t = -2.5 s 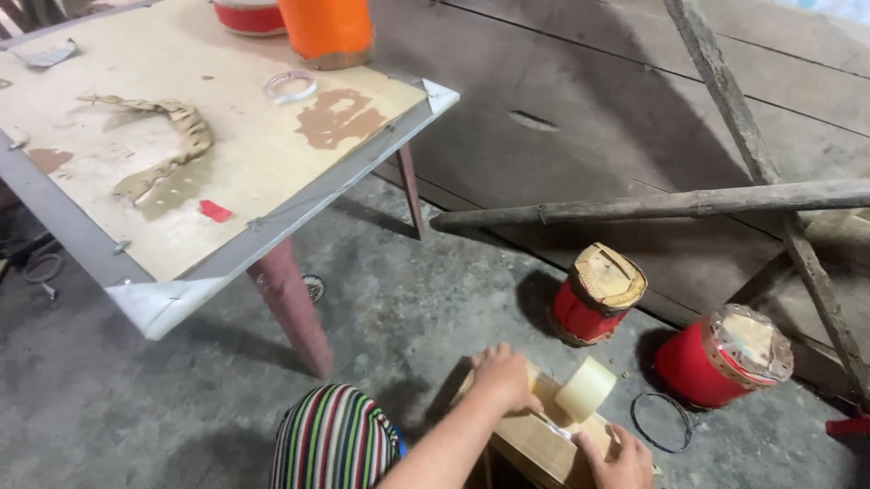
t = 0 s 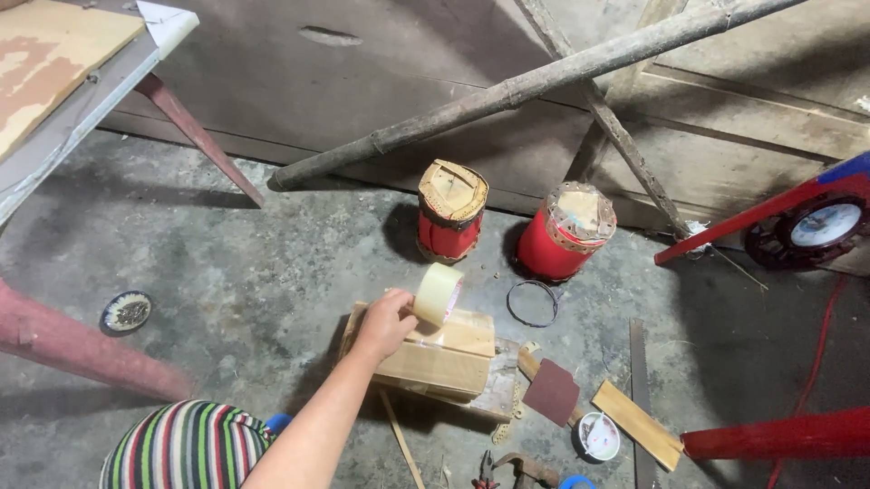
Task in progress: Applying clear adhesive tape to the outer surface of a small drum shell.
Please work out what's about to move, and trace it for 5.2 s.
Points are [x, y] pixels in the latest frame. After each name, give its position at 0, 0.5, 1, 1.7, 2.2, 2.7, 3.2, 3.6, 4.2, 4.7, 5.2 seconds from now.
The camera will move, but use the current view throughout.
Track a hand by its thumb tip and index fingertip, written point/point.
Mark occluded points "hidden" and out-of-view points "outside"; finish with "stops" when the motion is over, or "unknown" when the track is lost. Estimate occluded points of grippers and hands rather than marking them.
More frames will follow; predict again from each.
red utility knife: hidden hidden [821, 293] [446, 258] [454, 249] [469, 248] [492, 261] hidden hidden hidden hidden
left hand: [414, 321]/[415, 312] [414, 322]/[414, 310] [415, 321]/[416, 313] [413, 331]/[415, 308] [415, 331]/[418, 307] [429, 322]/[423, 296] [428, 316]/[417, 316] [427, 313]/[418, 316] [428, 308]/[421, 306] [426, 309]/[422, 310] [425, 310]/[418, 316]

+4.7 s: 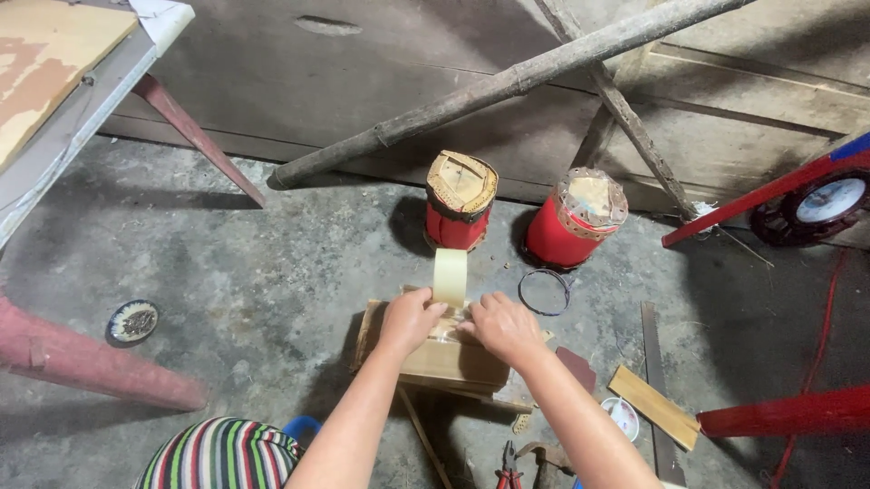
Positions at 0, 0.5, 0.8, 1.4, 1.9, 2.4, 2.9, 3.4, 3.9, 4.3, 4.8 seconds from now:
roll of clear tape: [450, 277] [450, 276] [449, 276] [446, 274] [437, 268] [432, 268] [434, 278] [445, 292] [426, 293] [405, 269] [109, 66]
left hand: [445, 306]/[439, 306] [444, 306]/[437, 313] [444, 306]/[436, 310] [445, 302]/[439, 305] [442, 297]/[438, 303] [438, 290]/[438, 299] [430, 283]/[436, 293] [440, 293]/[443, 293] [422, 271]/[423, 273] [377, 254]/[393, 258] [73, 37]/[61, 85]
right hand: [463, 324]/[476, 311] [460, 329]/[472, 322] [459, 322]/[471, 324] [466, 319]/[470, 323] [468, 309]/[475, 304] [455, 302]/[453, 295] [446, 293]/[456, 285] [460, 284]/[464, 287] [457, 299]/[455, 282] [461, 333]/[464, 332] [465, 326]/[470, 322]

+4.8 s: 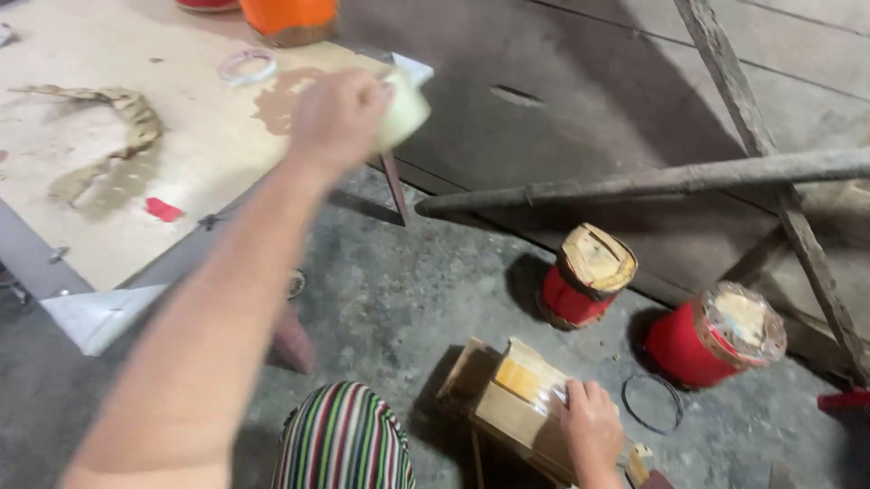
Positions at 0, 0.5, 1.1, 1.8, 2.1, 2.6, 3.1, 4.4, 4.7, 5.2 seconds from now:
roll of clear tape: [398, 111] [259, 143] [259, 146] [268, 162] stops
wooden stave drum shell: [536, 407] [534, 396] [530, 396] [543, 404] [546, 400] [558, 406] [571, 390] [573, 409] stops
left hand: [386, 90]/[365, 117] [267, 123]/[246, 146] [252, 166]/[260, 163] [551, 395]/[533, 340] [546, 395]/[521, 349] [550, 382]/[510, 343] [530, 342]/[518, 331] [505, 379]/[520, 389] [504, 356]/[527, 389] [513, 344]/[528, 356]
right hand: [566, 401]/[572, 399] [569, 398]/[573, 389] [555, 394]/[572, 398] [569, 391]/[575, 373] [559, 407]/[550, 390] [621, 420]/[614, 413] [638, 409]/[630, 393] [620, 361]/[605, 351] [627, 377]/[617, 379] [640, 399]/[624, 390]

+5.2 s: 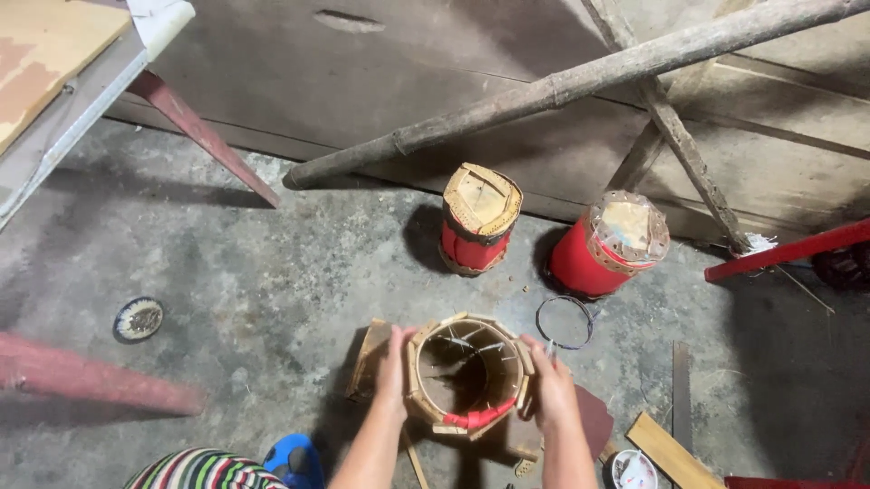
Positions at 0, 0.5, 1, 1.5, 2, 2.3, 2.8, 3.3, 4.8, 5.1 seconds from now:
wooden stave drum shell: [468, 374] [464, 374] [460, 377] [465, 377] [465, 376] [466, 378] [451, 372] [448, 383] [461, 372] [461, 372]
red utility knife: [551, 352] hidden hidden hidden hidden hidden hidden [547, 411] hidden hidden
left hand: [396, 326]/[422, 328] [399, 337]/[415, 329] [402, 333]/[417, 345] [407, 331]/[428, 327] [387, 333]/[416, 331] [364, 352]/[386, 344] [394, 335]/[422, 341] [378, 309]/[384, 336] [385, 328]/[412, 312] [406, 327]/[423, 313]
right hand: [534, 346]/[520, 338] [497, 331]/[496, 332] [500, 337]/[499, 342] [507, 339]/[507, 339] [523, 348]/[515, 351] [545, 366]/[532, 359] [512, 364]/[502, 361] [537, 341]/[524, 325] [535, 356]/[512, 351] [533, 350]/[516, 344]

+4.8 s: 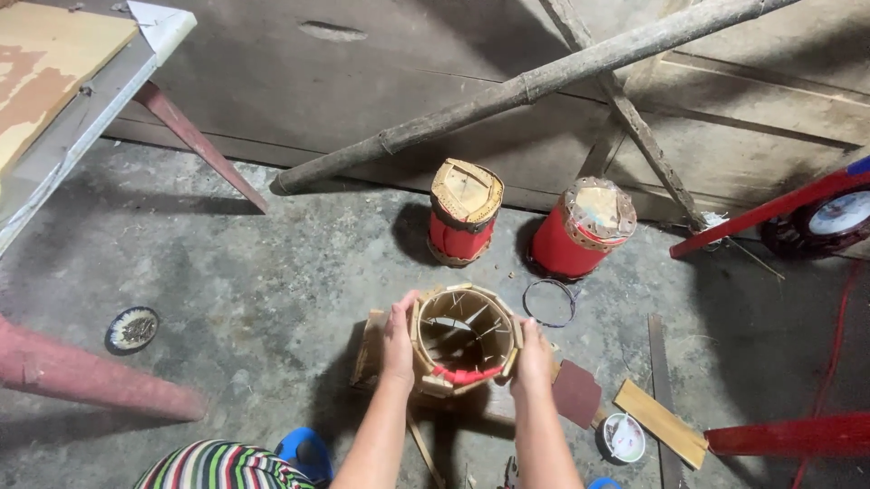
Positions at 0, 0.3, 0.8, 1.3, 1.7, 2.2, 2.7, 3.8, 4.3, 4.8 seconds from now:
red utility knife: hidden hidden hidden hidden [525, 363] [505, 387] hidden [512, 378] stops
left hand: [391, 303]/[413, 291] [411, 301]/[424, 289] [425, 301]/[424, 297] [444, 302]/[428, 288] [441, 300]/[427, 284] [435, 328]/[422, 295] [437, 411]/[456, 324] unknown
right hand: [529, 320]/[508, 320] [527, 314]/[511, 311] [518, 310]/[505, 310] [508, 306]/[503, 306] [560, 324]/[542, 321] [525, 365]/[539, 364] [463, 345]/[520, 310] [636, 299]/[673, 258] outside outside

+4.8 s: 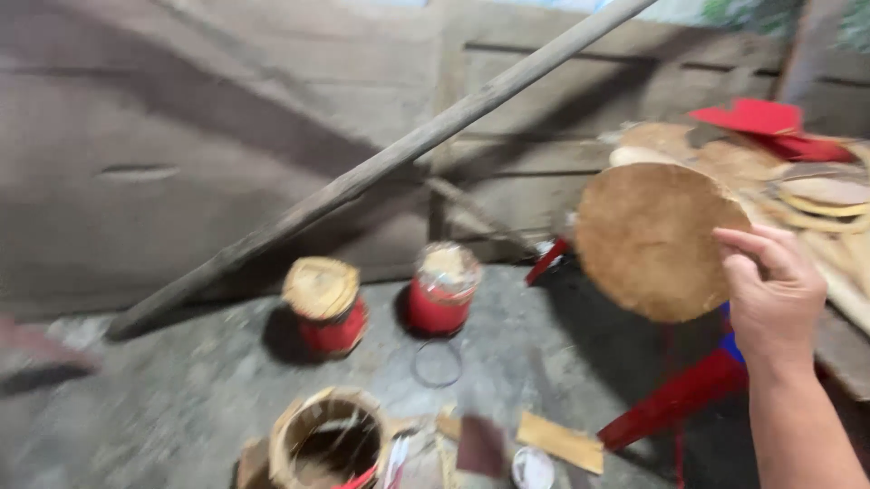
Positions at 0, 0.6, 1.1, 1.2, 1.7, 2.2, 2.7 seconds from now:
round tan drum skin: [662, 242] [335, 430] [335, 445] stops
left hand: outside/[317, 483] [267, 421]/[248, 467] [263, 442]/[228, 440] [272, 435]/[231, 408] [328, 453]/[325, 413] [328, 453]/[322, 411] [330, 449]/[293, 404]
right hand: [729, 251]/[719, 232] [398, 405]/[393, 391] [395, 421]/[403, 390] [378, 423]/[392, 386] [328, 465]/[348, 411] [366, 437]/[388, 393] [361, 440]/[383, 402]

